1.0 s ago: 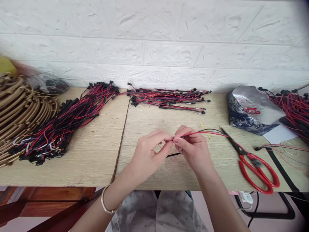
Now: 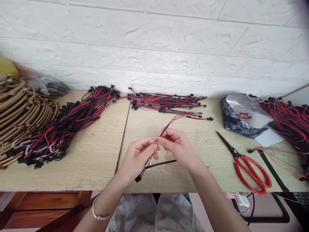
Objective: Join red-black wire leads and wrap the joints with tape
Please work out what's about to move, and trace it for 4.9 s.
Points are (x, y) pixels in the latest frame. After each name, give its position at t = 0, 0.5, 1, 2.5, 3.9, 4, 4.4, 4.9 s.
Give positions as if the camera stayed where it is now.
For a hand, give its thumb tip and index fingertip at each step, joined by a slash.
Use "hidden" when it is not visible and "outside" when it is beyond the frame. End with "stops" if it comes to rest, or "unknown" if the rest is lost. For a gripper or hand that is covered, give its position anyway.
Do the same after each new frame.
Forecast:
red-black wire harness: (167, 127) (135, 127) (24, 77) (74, 100) hidden hidden hidden hidden
left hand: (156, 144)/(156, 155) (119, 149)/(120, 164) outside/(20, 119) (80, 98)/(76, 102) (77, 93)/(86, 89) (82, 99)/(89, 97) (46, 104)/(56, 100) outside/(4, 127)
right hand: (155, 139)/(161, 144) (123, 152)/(125, 150) (129, 147)/(125, 146) (138, 144)/(136, 147) (140, 143)/(137, 145) stops

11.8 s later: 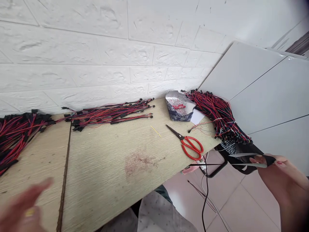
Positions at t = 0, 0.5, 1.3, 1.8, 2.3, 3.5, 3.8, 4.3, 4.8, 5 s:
long black tape strip: hidden hidden (228, 190) (221, 188) (201, 188) (178, 124) (183, 122) (202, 128) (183, 132) (179, 129)

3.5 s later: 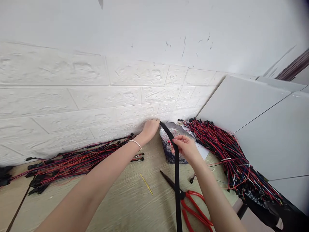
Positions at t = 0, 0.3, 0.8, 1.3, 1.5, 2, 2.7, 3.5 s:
long black tape strip: (177, 174) (183, 176) (211, 212) (183, 200) (178, 185) (173, 173) (174, 177) (173, 178)
left hand: (159, 125)/(159, 125) (158, 127)/(163, 127) (149, 163)/(145, 170) (156, 131)/(156, 135) (160, 125)/(158, 127) (162, 128)/(161, 126) (158, 129)/(166, 126) (165, 123)/(163, 124)
right hand: (170, 140)/(175, 140) (177, 143)/(179, 144) (200, 170)/(203, 173) (182, 170)/(182, 164) (174, 153)/(177, 150) (171, 146)/(172, 143) stops

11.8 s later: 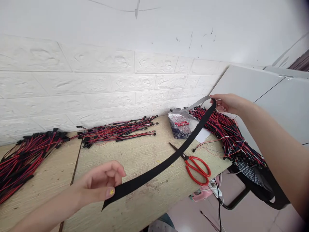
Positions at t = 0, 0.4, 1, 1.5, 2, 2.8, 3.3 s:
long black tape strip: (180, 152) (173, 152) (166, 150) (165, 149) (166, 137) (173, 133) (168, 137)
left hand: (115, 190)/(122, 180) (119, 175)/(122, 171) (115, 159)/(119, 156) (114, 155)/(117, 149) (137, 125)/(142, 114) (138, 127)/(143, 113) (131, 145)/(133, 139)
right hand: (208, 99)/(209, 102) (202, 116)/(204, 121) (199, 124)/(197, 127) (197, 127)/(199, 127) (177, 147)/(176, 144) (195, 133)/(187, 141) (193, 118)/(190, 121)

